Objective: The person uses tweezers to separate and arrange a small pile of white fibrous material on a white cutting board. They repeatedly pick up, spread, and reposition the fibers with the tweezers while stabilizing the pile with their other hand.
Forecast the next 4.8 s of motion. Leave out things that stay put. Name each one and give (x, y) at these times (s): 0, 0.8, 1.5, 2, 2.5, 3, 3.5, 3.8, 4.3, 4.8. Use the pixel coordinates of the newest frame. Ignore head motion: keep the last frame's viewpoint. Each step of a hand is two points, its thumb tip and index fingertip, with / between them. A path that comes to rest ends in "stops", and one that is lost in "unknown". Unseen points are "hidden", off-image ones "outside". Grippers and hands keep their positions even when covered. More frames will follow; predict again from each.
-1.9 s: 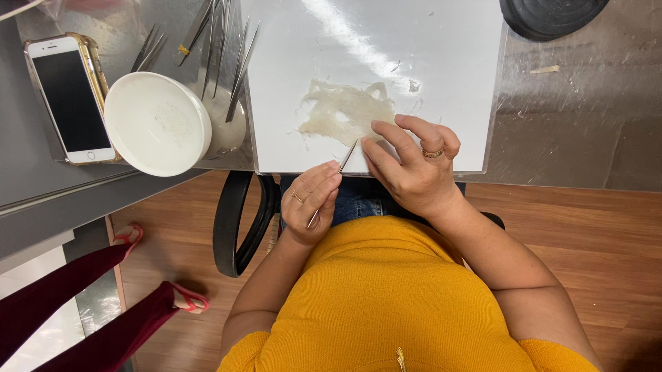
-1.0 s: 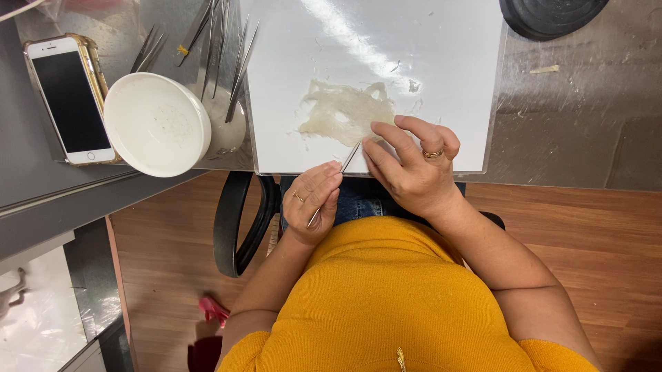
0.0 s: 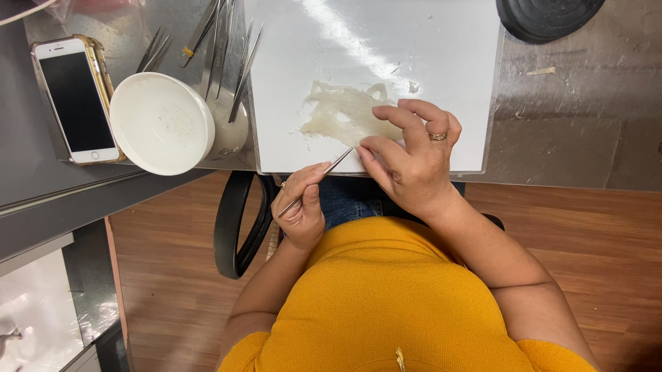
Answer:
metal tweezers: (319, 179) (178, 196) (308, 164) (312, 157) (316, 161) (327, 161) (323, 159) (324, 157) (325, 156) (313, 159)
left hand: (314, 184)/(322, 177) (177, 191)/(176, 183) (310, 173)/(312, 159) (317, 163)/(318, 150) (322, 166)/(324, 154) (332, 169)/(333, 156) (327, 165)/(330, 152) (327, 163)/(330, 151) (330, 163)/(332, 150) (314, 167)/(318, 155)
right hand: (360, 142)/(369, 146) (387, 130)/(386, 138) (365, 119)/(367, 110) (358, 134)/(357, 135) (364, 132)/(359, 124) stops

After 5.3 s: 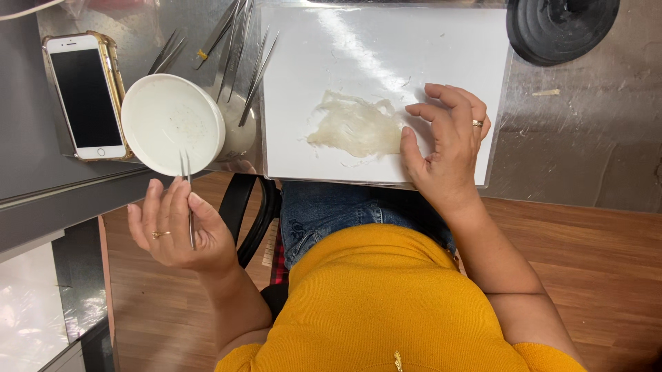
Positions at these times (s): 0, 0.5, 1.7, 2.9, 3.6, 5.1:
metal tweezers: (189, 199) (356, 173) (350, 164) (311, 147) (287, 183) (312, 160)
clump of white fibrous material: (357, 126) (360, 125) (368, 124) (354, 127) (336, 125) (338, 122)
left hand: (192, 194)/(192, 184) (360, 179)/(363, 169) (354, 169)/(357, 156) (315, 151)/(317, 137) (290, 190)/(293, 175) (316, 165)/(320, 152)
right hand: (406, 126)/(411, 112) (391, 135)/(400, 127) (391, 141)/(416, 136) (379, 120)/(390, 117) (340, 151)/(346, 121) (331, 154)/(339, 122)

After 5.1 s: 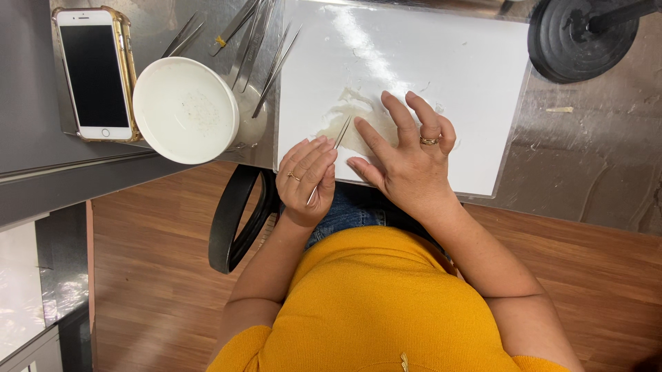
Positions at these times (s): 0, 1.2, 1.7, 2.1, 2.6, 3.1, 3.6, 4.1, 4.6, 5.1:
metal tweezers: (330, 159) (332, 158) (330, 159) (321, 165) (189, 191) (330, 163) (335, 158) (334, 158) (329, 159) (195, 198)
left hand: (334, 165)/(338, 152) (337, 163)/(341, 151) (333, 165)/(338, 153) (322, 172)/(328, 159) (197, 191)/(193, 178) (335, 168)/(337, 156) (340, 163)/(342, 151) (339, 163)/(341, 151) (331, 163)/(336, 153) (207, 197)/(201, 182)
right hand: (349, 155)/(360, 124) (350, 155)/(360, 122) (350, 155)/(361, 123) (359, 136)/(372, 111) (361, 142)/(370, 120) (357, 146)/(360, 124) (358, 143)/(361, 121) (357, 144)/(361, 122) stops

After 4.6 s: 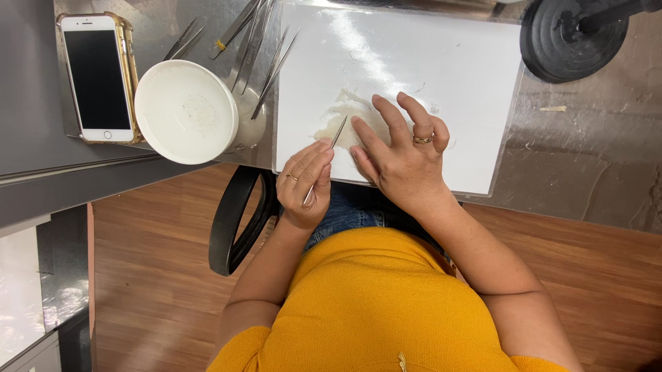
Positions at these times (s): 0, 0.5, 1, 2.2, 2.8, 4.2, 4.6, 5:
metal tweezers: (326, 158) (195, 197) (208, 209) (328, 156) (326, 156) (309, 186) (316, 187) (310, 184)
left hand: (328, 163)/(333, 153) (206, 196)/(201, 182) (213, 213)/(213, 196) (334, 163)/(336, 149) (332, 161)/(334, 148) (313, 195)/(316, 182) (321, 195)/(325, 181) (314, 193)/(318, 178)
right hand: (354, 143)/(357, 123) (352, 146)/(355, 126) (349, 150)/(353, 125) (346, 149)/(356, 114) (345, 148)/(357, 114) (353, 135)/(357, 134) (346, 148)/(355, 143) (364, 142)/(366, 133)

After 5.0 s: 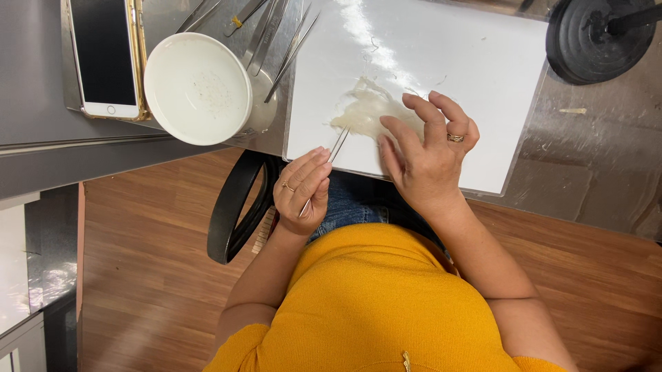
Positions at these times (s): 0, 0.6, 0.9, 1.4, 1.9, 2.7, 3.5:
metal tweezers: (325, 170) (333, 169) (352, 163) (354, 160) (352, 160) (209, 171) (346, 158)
left hand: (328, 180)/(333, 166) (336, 179)/(340, 165) (356, 169)/(360, 157) (359, 169)/(364, 154) (356, 168)/(361, 156) (216, 169)/(212, 156) (349, 167)/(353, 153)
right hand: (383, 131)/(386, 122) (389, 139)/(387, 134) (391, 138)/(384, 130) (394, 140)/(383, 128) (393, 139)/(383, 129) (393, 141)/(396, 119) (383, 142)/(380, 126)

